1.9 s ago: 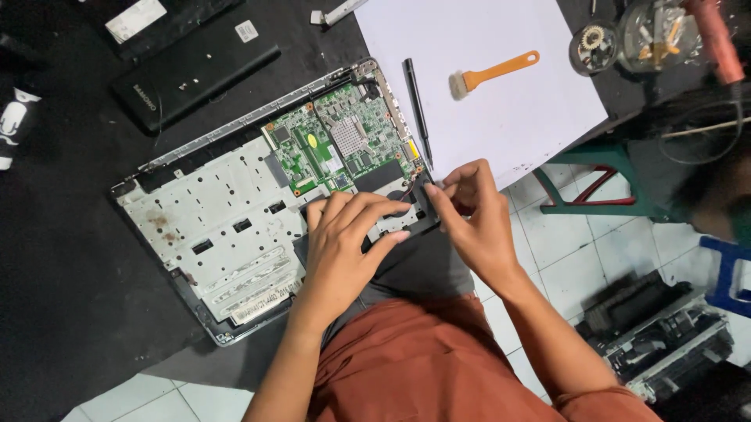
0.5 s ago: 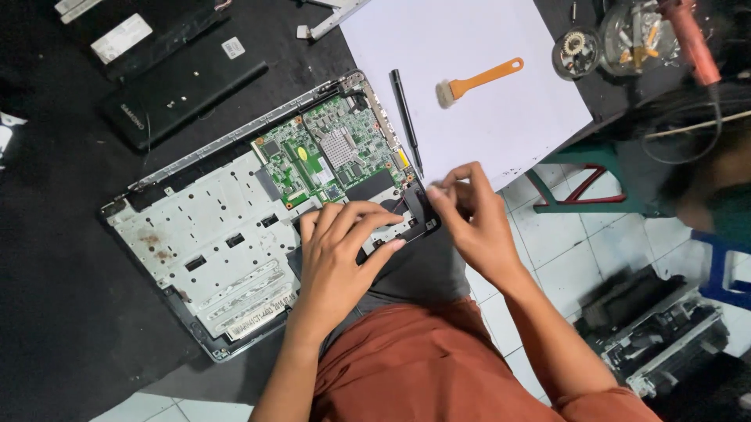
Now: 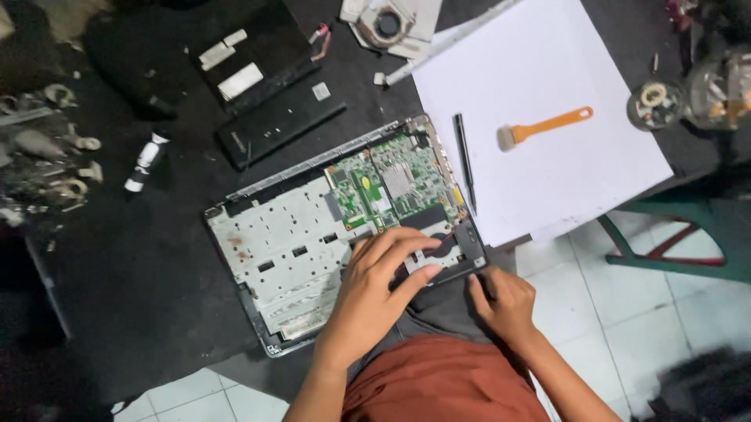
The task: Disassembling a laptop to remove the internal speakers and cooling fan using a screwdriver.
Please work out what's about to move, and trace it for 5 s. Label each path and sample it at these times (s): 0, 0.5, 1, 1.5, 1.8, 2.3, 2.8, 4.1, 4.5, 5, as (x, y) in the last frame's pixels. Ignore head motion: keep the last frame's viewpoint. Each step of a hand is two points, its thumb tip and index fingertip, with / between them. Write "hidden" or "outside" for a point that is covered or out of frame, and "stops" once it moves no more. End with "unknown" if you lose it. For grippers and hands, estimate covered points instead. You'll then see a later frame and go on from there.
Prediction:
black precision screwdriver: (465, 162) (465, 162) (465, 162) (465, 162) (465, 162) (483, 134) (558, 316) (555, 311) (536, 224) (512, 214)
tiny screw: hidden hidden hidden hidden hidden hidden (445, 313) (445, 276) (472, 227) (461, 215)
left hand: (433, 270)/(439, 246) (253, 115)/(257, 123) (292, 109)/(284, 106) (284, 107)/(279, 111) (305, 239)/(309, 235) (372, 287)/(384, 295) (422, 288)/(433, 290) (420, 274)/(445, 258) (459, 264)/(444, 208) (468, 259)/(452, 201)
right hand: (475, 276)/(482, 278) (477, 270)/(482, 276) (476, 270)/(482, 276) (486, 289)/(494, 284) (486, 179)/(500, 172) (479, 153)/(502, 148) (542, 335)/(680, 338) (509, 309)/(505, 283) (503, 229)/(572, 230) (491, 217)/(538, 216)

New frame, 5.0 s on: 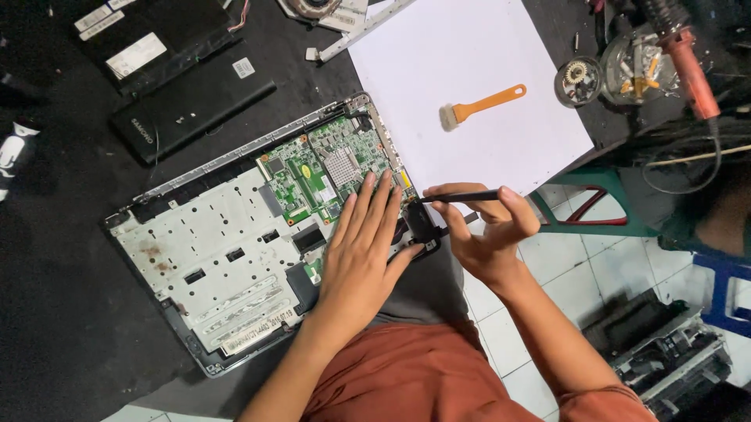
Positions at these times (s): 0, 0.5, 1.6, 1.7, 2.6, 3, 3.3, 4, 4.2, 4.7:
black precision screwdriver: (462, 197) (464, 205) (445, 199) (446, 204) (450, 209) (496, 190) (487, 158) (484, 164) (486, 162) (459, 338)
tiny screw: hidden hidden hidden hidden hidden hidden hidden hidden (190, 106) (341, 319)
left hand: (421, 245)/(401, 187) (421, 244)/(399, 186) (422, 246)/(397, 188) (422, 246)/(398, 187) (422, 247)/(398, 187) (416, 254)/(415, 203) (216, 158)/(222, 155) (190, 117)/(178, 118) (189, 106)/(181, 108) (323, 305)/(341, 300)
right hand: (442, 201)/(490, 198) (444, 206)/(490, 211) (428, 223)/(480, 197) (435, 211)/(481, 209) (435, 208)/(479, 221) (467, 193)/(541, 192) (472, 165)/(537, 128) (467, 173)/(535, 135) (467, 173)/(540, 135) (397, 364)/(407, 324)

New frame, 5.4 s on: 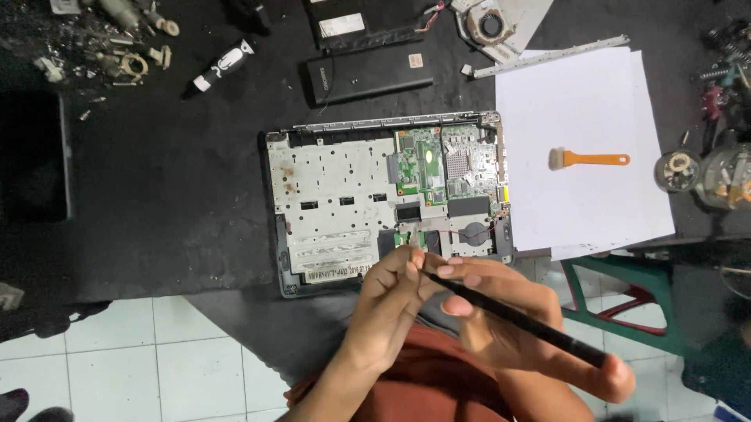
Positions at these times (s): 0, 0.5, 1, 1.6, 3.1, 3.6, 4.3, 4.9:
black precision screwdriver: (514, 316) (494, 285) (384, 282) (364, 291) (367, 300) (371, 298) (368, 303) (368, 291)
tiny screw: (418, 268) (412, 249) (340, 285) (339, 285) hidden hidden hidden hidden
left hand: (415, 266)/(433, 266) (405, 249)/(421, 246) (340, 284)/(337, 229) (340, 284)/(339, 234) (61, 155)/outside (64, 156)/outside (63, 154)/outside (313, 269)/(312, 216)
right hand: (460, 302)/(477, 287) (460, 274)/(463, 259) (377, 285)/(417, 281) (362, 295)/(375, 301) (371, 307)/(359, 289) (373, 306)/(362, 287) (371, 318)/(361, 292) (367, 295)/(376, 301)

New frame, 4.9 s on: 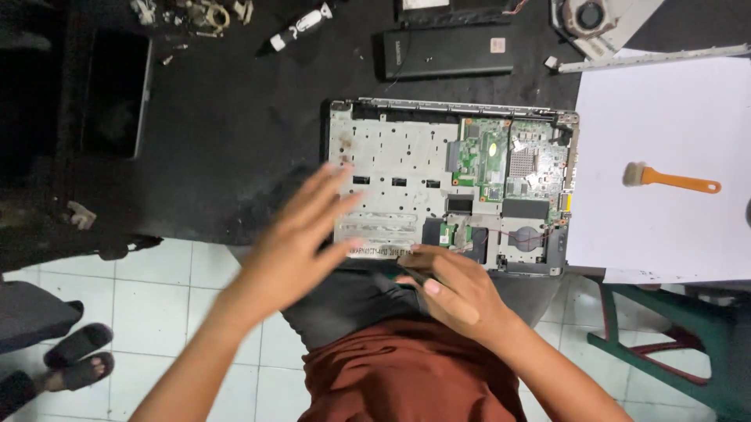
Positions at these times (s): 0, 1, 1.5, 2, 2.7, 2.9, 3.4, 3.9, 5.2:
black precision screwdriver: (415, 274) (406, 288) (393, 290) (402, 277) (401, 283) (402, 284) (595, 275) (594, 304) (575, 293)
red and black speaker wire: (498, 231) (498, 231) (498, 231) (498, 231) (498, 231) (498, 231) (498, 231) (498, 231) (506, 280)
left hand: (360, 243)/(368, 191) (387, 236)/(389, 189) (388, 238)/(392, 188) (388, 237)/(393, 187) (388, 239)/(393, 187) (386, 238)/(393, 187) (390, 241)/(399, 192) (474, 260)/(468, 241) (504, 332)/(508, 286)
right hand: (409, 279)/(427, 285) (411, 298)/(397, 270) (379, 314)/(384, 265) (389, 300)/(402, 262) (386, 312)/(401, 262) (388, 313)/(401, 262) (532, 289)/(687, 301) (573, 310)/(574, 293) (537, 291)/(550, 281)

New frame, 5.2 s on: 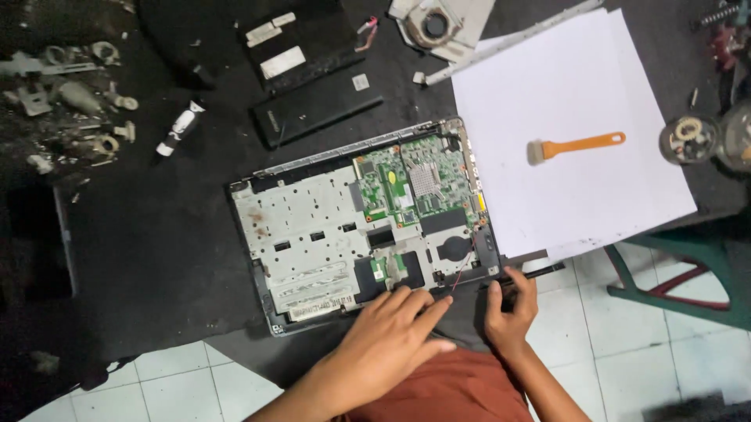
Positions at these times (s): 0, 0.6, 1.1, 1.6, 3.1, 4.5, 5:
black precision screwdriver: (530, 275) (526, 272) (531, 275) (542, 300) (512, 193) stops
laptop cooling fan: (433, 25) (433, 25) (436, 24) (453, 57) (499, 254) (453, 248) (448, 250)
red and black speaker wire: (453, 288) (431, 245) (431, 245) (431, 245) (417, 247) (385, 315) (385, 317)
left hand: (451, 348)/(447, 298) (443, 135)/(441, 102) (442, 38)/(428, 0) (459, 69)/(458, 49) (416, 258)/(412, 254) (475, 362)/(487, 322) (475, 365)/(487, 322)
right hand: (497, 283)/(507, 270) (492, 284)/(498, 271) (499, 285)/(501, 270) (522, 307)/(514, 296) (518, 260)/(517, 229) (461, 247)/(460, 229) (457, 244)/(447, 227)

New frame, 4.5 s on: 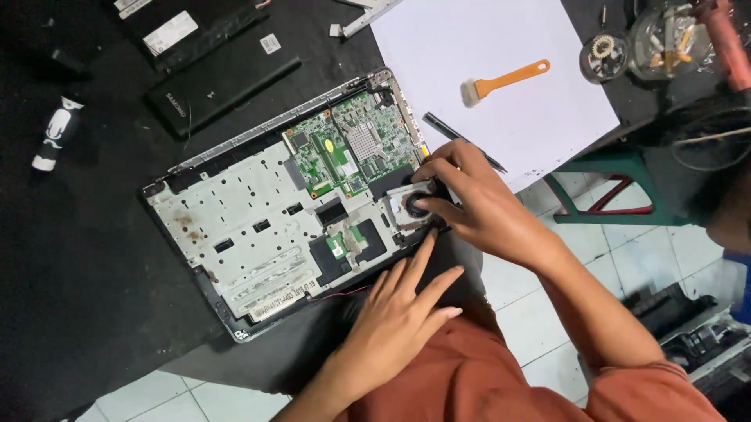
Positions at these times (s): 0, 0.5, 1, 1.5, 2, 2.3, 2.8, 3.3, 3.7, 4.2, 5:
left hand: (454, 312)/(459, 270) (455, 315)/(459, 270) (454, 314)/(455, 272) (453, 314)/(455, 270) (439, 301)/(438, 251) (417, 223)/(415, 191) (423, 215)/(417, 177) stops
right hand: (419, 202)/(414, 184) (415, 200)/(402, 184) (410, 214)/(393, 185) (411, 214)/(394, 186) (440, 175)/(435, 166) (423, 175)/(424, 175) (428, 178)/(431, 178) (429, 173)/(423, 167) (430, 169)/(421, 164) (427, 172)/(425, 168) (428, 172)/(428, 170)

